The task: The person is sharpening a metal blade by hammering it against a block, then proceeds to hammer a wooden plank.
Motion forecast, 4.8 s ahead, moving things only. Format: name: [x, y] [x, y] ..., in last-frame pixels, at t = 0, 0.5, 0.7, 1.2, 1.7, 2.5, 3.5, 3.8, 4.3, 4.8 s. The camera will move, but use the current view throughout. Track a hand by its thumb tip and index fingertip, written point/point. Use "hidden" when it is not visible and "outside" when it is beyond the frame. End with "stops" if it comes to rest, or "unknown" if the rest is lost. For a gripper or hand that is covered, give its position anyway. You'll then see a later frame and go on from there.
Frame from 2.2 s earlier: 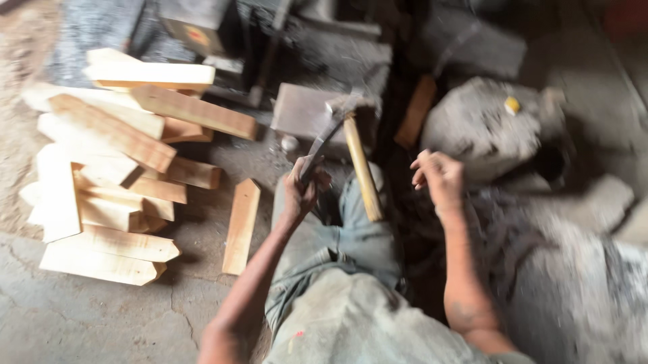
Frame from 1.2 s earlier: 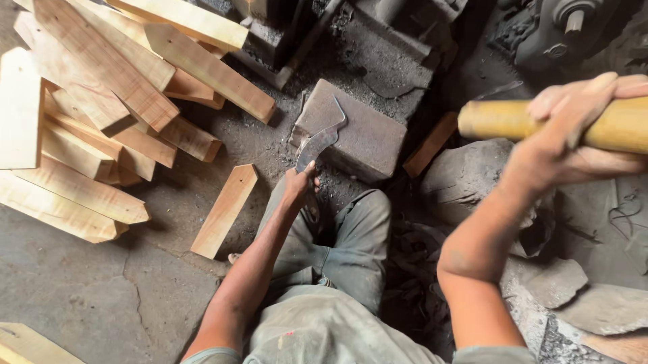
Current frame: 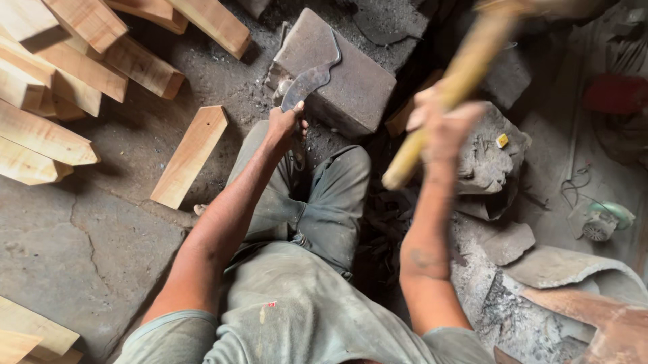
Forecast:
hammer with yellow wooden handle: [469, 63] [357, 86] [370, 121] [484, 77] [365, 134] [376, 134] [390, 127] [600, 93] [418, 73] [361, 94]
curved metal blade: [309, 80] [301, 86] [305, 78] [331, 66] [340, 66] [350, 68] [345, 72] [347, 77] [344, 73] [329, 74]
left hand: [301, 103]/[301, 115] [295, 107]/[295, 118] [292, 86]/[288, 89] [316, 56]/[313, 53] [331, 68]/[319, 69] [324, 100]/[322, 98] [328, 90]/[327, 104] [327, 96]/[324, 112] [325, 93]/[321, 107] [320, 90]/[314, 104]
right hand: [428, 88]/[433, 87] [342, 108]/[347, 109] [353, 138]/[359, 139] [400, 105]/[408, 106] [347, 153]/[352, 157] [359, 153]/[365, 155] [368, 145]/[375, 144] [478, 97]/[490, 88] [391, 110]/[400, 111] [348, 119]/[358, 118]

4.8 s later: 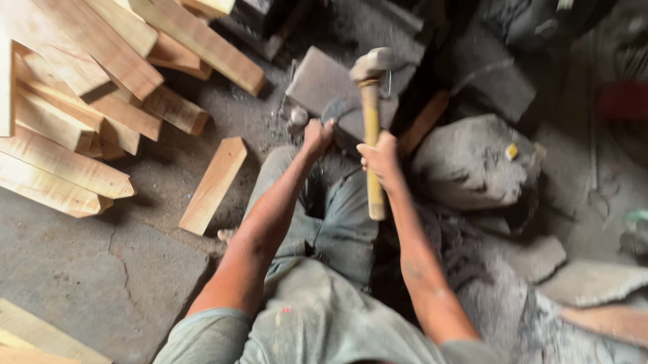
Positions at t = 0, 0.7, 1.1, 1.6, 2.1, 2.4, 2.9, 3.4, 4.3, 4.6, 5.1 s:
hammer with yellow wooden handle: [372, 119] [388, 139] [437, 144] [408, 128] [456, 110] [395, 132] [393, 153] [398, 131] stops
curved metal blade: [342, 105] [351, 103] [355, 111] [358, 114] [357, 114] [351, 120] [342, 113] [373, 174] [465, 176] [484, 66] [403, 29]
pointed wooden plank: [213, 186] [213, 186] [213, 186] [213, 186] [213, 186] [213, 186] [213, 186] [213, 186] [266, 174] [329, 180] [338, 176]
left hand: [335, 121]/[330, 134] [334, 121]/[335, 134] [322, 140]/[340, 120] [321, 144]/[342, 123] [321, 144]/[340, 123] [315, 149]/[336, 127] [325, 154]/[326, 151] [332, 178]/[332, 190] [261, 161]/[266, 168] [330, 159]/[321, 171] [339, 160]/[328, 168]
right hand: [362, 143]/[371, 141] [367, 163]/[374, 166] [405, 172]/[414, 172] [394, 135]/[403, 137] [403, 137]/[408, 142] [371, 156]/[377, 161] [373, 167]/[383, 167] [339, 167]/[335, 170] [420, 201]/[430, 179] [414, 104]/[427, 82] [373, 71]/[378, 52]

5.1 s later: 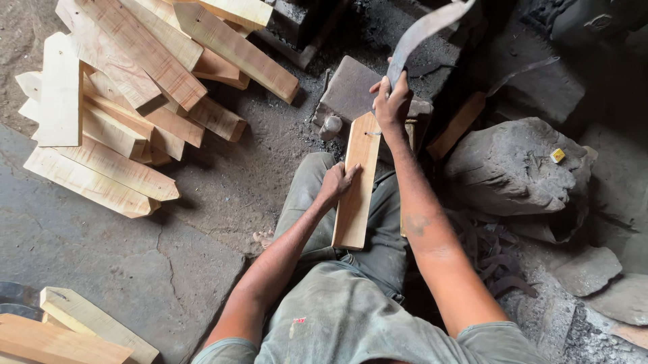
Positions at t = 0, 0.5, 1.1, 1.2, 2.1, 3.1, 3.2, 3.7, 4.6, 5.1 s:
hammer with yellow wooden handle: [410, 147] [410, 147] [410, 147] [410, 147] [410, 147] [413, 142] [393, 161] [491, 172] [403, 168] [406, 188]
curved metal blade: [415, 33] [414, 30] [430, 62] [426, 53] [387, 29] [394, 43] [398, 41] [391, 32] [391, 41] [388, 57]
left hand: [357, 166]/[346, 175] [356, 167]/[344, 176] [355, 165]/[342, 175] [354, 165]/[342, 175] [382, 48]/[365, 43] [390, 58]/[387, 58] [388, 57]/[388, 56] [381, 58]/[381, 57] [378, 55]/[376, 50] [347, 171]/[368, 164]
right hand: [387, 78]/[391, 58] [385, 76]/[390, 58] [392, 88]/[400, 71] [390, 86]/[396, 69] [414, 132]/[429, 129] [397, 148]/[404, 153] [381, 149]/[388, 154] [412, 143]/[414, 147] [385, 152]/[394, 167] [395, 168]/[405, 172]

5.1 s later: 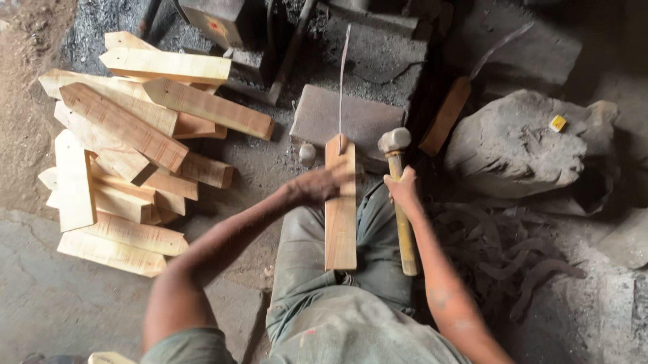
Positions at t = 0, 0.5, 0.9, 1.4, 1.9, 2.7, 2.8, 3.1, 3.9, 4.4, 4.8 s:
hammer with yellow wooden handle: [400, 192] [400, 204] [401, 199] [401, 139] [343, 143] [457, 287] [451, 284] [449, 279] [463, 204] [402, 164] [591, 133]
curved metal blade: [342, 76] [284, 88] [236, 152] [242, 140] [219, 137] [417, 110] [420, 128] [424, 152] [420, 161] hidden hidden
pointed wooden plank: [340, 202] [374, 182] [294, 46] [281, 46] [281, 29] [311, 87] [333, 100] [340, 116] [343, 127] [339, 120] [344, 126]
left hand: [333, 190]/[350, 179] [361, 195]/[390, 166] [298, 52]/[298, 31] [288, 65]/[288, 36] [281, 64]/[279, 42] [291, 66]/[299, 66] [312, 81]/[322, 87] [328, 111]/[324, 126] [354, 137]/[364, 109] [354, 128]/[364, 103] [363, 144]/[367, 116]
right hand: [385, 175]/[396, 177] [382, 178]/[395, 177] [386, 181]/[395, 184] [395, 140]/[400, 151] [332, 145]/[343, 140] [415, 267]/[421, 269] [411, 265]/[416, 270] [410, 264]/[417, 270] [432, 212]/[441, 216] [392, 171]/[405, 172] [529, 128]/[544, 118]

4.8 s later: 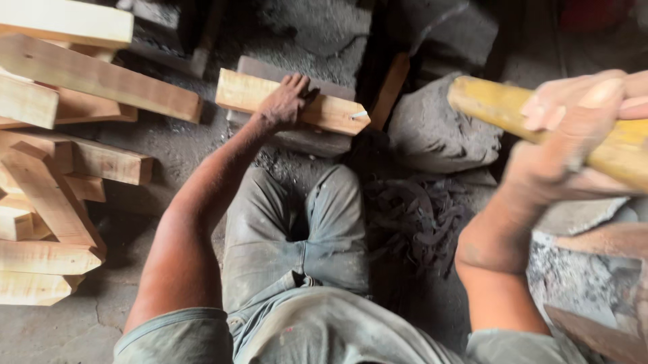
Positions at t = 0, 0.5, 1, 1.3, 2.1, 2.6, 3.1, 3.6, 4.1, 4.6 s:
hammer with yellow wooden handle: [597, 147] [419, 125] [443, 105] [440, 119] [477, 98] [405, 122] [391, 134] [419, 230] [400, 197] [455, 70]
curved metal blade: hidden hidden hidden hidden hidden hidden hidden [374, 105] [316, 102] [305, 90]
pointed wooden plank: [293, 103] [285, 98] [288, 94] [287, 97] [284, 97] [289, 95] [289, 94] [278, 132] [238, 197] [239, 189]
left hand: [313, 120]/[314, 88] [301, 115]/[305, 84] [310, 120]/[305, 72] [303, 117]/[308, 77] [300, 118]/[302, 78] [312, 117]/[309, 72] [312, 120]/[308, 72] [308, 133]/[285, 118] [238, 173]/[238, 195] [239, 178]/[234, 162]
right hand: [500, 116]/[517, 107] [400, 140]/[406, 140] [386, 129]/[393, 126] [420, 123]/[427, 124] [450, 106]/[450, 118] [385, 132]/[389, 139] [374, 141]/[381, 146] [393, 222]/[402, 222] [370, 202]/[378, 207] [394, 114]/[398, 107]

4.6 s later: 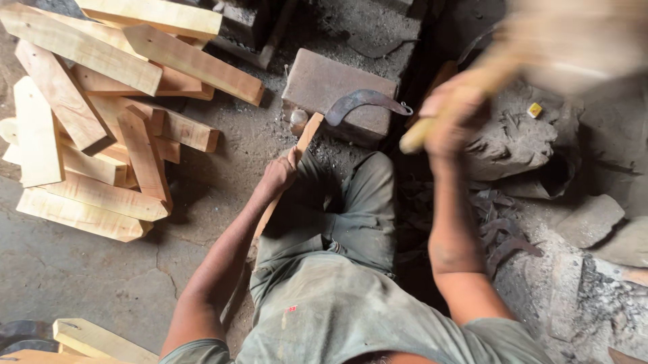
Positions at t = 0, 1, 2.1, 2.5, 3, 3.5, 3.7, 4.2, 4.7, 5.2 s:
hammer with yellow wooden handle: [496, 66] [401, 106] [385, 101] [437, 73] [381, 130] [384, 166] [384, 165] [388, 167] [392, 167] [403, 113]
curved metal blade: [362, 97] [358, 97] [334, 101] [333, 103] [329, 102] [347, 91] [351, 83] [359, 82] [339, 80] [339, 70]
pointed wooden plank: [289, 172] [288, 165] [271, 198] [272, 198] [270, 201] [297, 208] [305, 203] [314, 197] [312, 184] [283, 158]
left hand: [291, 163]/[290, 149] [291, 161]/[292, 145] [270, 175]/[273, 189] [271, 175]/[273, 188] [269, 177]/[270, 186] [290, 169]/[303, 179] [300, 168]/[322, 183] [309, 161]/[310, 168] [328, 166]/[330, 148] [302, 148]/[303, 144]
right hand: [438, 97]/[443, 99] [390, 117]/[389, 137] [384, 104]/[398, 104] [402, 86]/[407, 92] [371, 152]/[382, 149] [373, 181]/[382, 182] [374, 181]/[383, 183] [377, 181]/[386, 182] [378, 178]/[388, 179] [388, 140]/[392, 140]

